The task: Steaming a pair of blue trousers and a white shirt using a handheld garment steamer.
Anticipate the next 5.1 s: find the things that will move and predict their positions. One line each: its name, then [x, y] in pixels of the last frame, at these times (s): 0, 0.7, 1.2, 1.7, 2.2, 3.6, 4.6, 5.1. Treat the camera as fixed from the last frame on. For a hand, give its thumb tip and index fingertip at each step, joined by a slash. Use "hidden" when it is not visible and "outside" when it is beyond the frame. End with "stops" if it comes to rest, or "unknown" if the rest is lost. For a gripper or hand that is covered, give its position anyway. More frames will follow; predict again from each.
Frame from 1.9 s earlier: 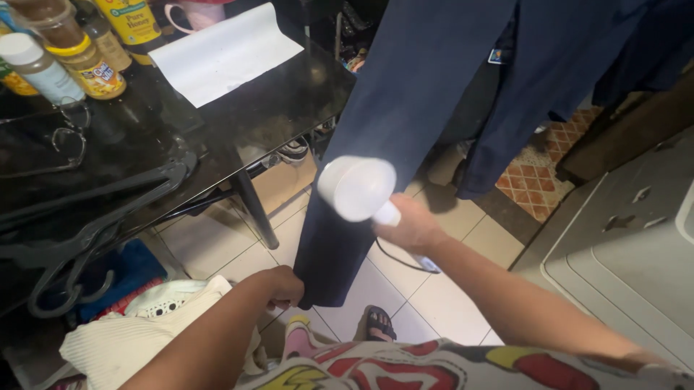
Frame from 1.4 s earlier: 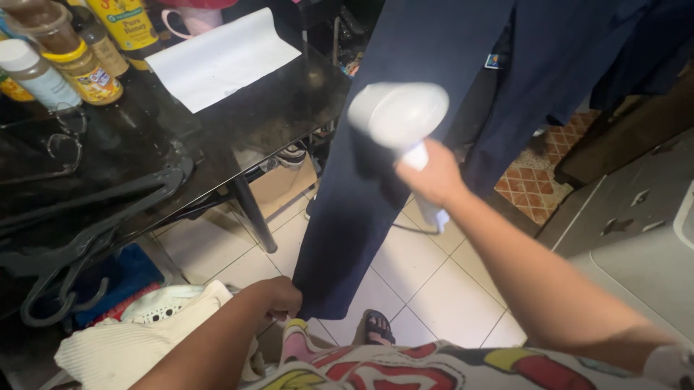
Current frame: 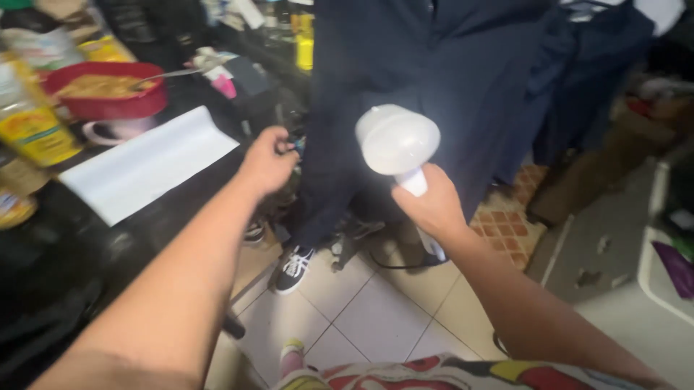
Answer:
white handheld garment steamer: [404, 160] [426, 81] [420, 67] [447, 23] outside [412, 51] [411, 81] [437, 101]
navy blue trousers: [396, 92] [389, 108] [378, 99] [374, 109] [371, 103] [364, 116] [372, 122] [377, 118]
left hand: [297, 158]/[286, 139] [318, 140]/[315, 142] [314, 146]/[315, 147] [313, 156]/[319, 159] [307, 153]/[313, 153] [293, 152]/[300, 152] [299, 156]/[303, 160] [295, 154]/[302, 158]
right hand: [397, 185]/[410, 171] [400, 116]/[409, 117] [397, 97]/[404, 106] [417, 59]/[422, 65] [385, 36]/[392, 43] [386, 88]/[395, 93] [385, 117]/[399, 110] [412, 132]/[428, 130]

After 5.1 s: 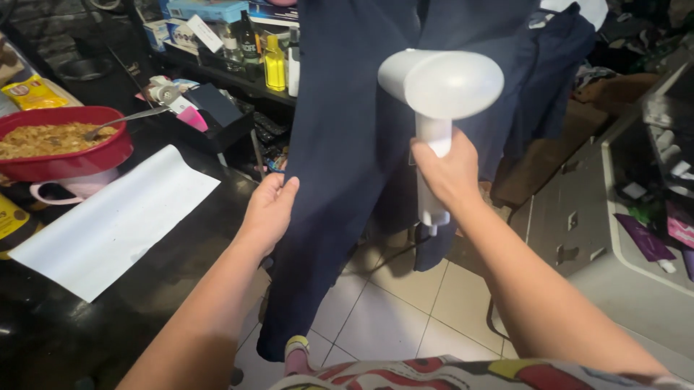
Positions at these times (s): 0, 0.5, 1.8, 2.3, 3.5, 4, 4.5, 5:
white handheld garment steamer: [436, 113] [449, 114] [457, 158] [481, 125] [521, 64] [518, 95] [509, 110] [520, 99]
navy blue trousers: [380, 135] [386, 132] [382, 127] [393, 119] [390, 122] [388, 114] [393, 105] [399, 97]
left hand: [296, 179]/[302, 182] [301, 183]/[308, 184] [299, 193]/[293, 189] [319, 188]/[281, 165] [411, 195]/[398, 188] [421, 163]/[399, 154] [392, 127]/[393, 136] [413, 115]/[396, 104]
right hand: [416, 146]/[428, 141] [431, 147]/[440, 145] [445, 182]/[453, 175] [469, 149]/[476, 146] [498, 95]/[506, 91] [506, 122]/[508, 116] [501, 137]/[501, 130] [509, 133]/[503, 127]

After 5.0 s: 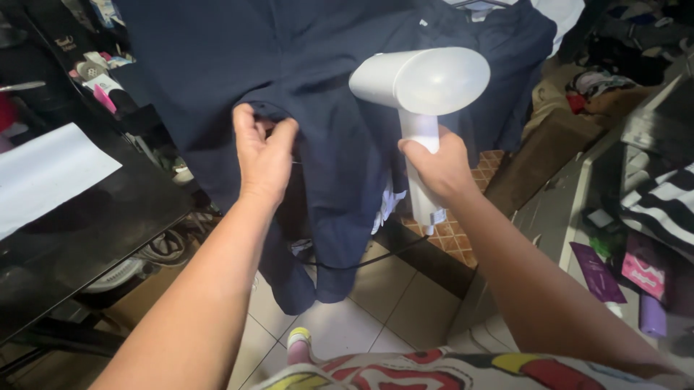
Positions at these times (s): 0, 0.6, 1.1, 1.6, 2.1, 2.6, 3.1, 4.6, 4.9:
white handheld garment steamer: [420, 108] [427, 116] [418, 131] [393, 169] [359, 179] [361, 219] [334, 235] [410, 163] [413, 166]
navy blue trousers: [280, 97] [278, 113] [279, 114] [278, 112] [274, 120] [275, 119] [267, 121] [281, 111] [276, 108]
left hand: [294, 119]/[274, 106] [279, 113]/[326, 131] [284, 131]/[279, 124] [260, 120]/[261, 134] [257, 124]/[256, 143] [239, 126]/[247, 142] [229, 133]/[238, 140] [267, 128]/[231, 128] [260, 122]/[245, 122]
right hand: [404, 146]/[406, 138] [411, 152]/[410, 143] [406, 166]/[409, 156] [387, 199]/[393, 180] [354, 207]/[362, 184] [353, 244]/[360, 223] [329, 259]/[340, 236] [396, 193]/[400, 187] [403, 197]/[407, 189]

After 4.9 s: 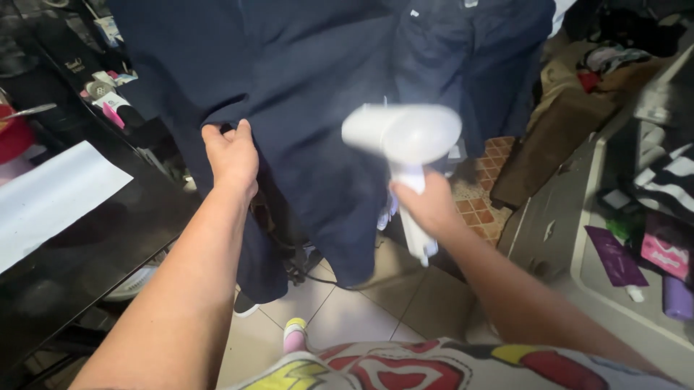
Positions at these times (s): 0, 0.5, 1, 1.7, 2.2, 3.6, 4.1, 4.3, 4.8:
white handheld garment steamer: [404, 155] [404, 182] [390, 201] [372, 207] [368, 240] [398, 224] [409, 208] [411, 217] [397, 236]
navy blue trousers: [260, 106] [265, 103] [281, 108] [282, 111] [281, 112] [280, 118] [287, 131] [281, 137] [263, 129]
left hand: [245, 121]/[230, 122] [245, 120]/[240, 123] [262, 124]/[258, 130] [268, 125]/[262, 131] [268, 125]/[261, 132] [301, 163]/[288, 174] [304, 186]/[296, 197] [290, 182]/[290, 183] [293, 207]/[282, 202]
right hand: [396, 187]/[400, 179] [398, 207]/[405, 193] [386, 225]/[395, 205] [372, 237]/[381, 210] [372, 267]/[378, 237] [392, 253]/[403, 230] [411, 238]/[414, 215] [412, 245]/[412, 222] [393, 266]/[400, 245]

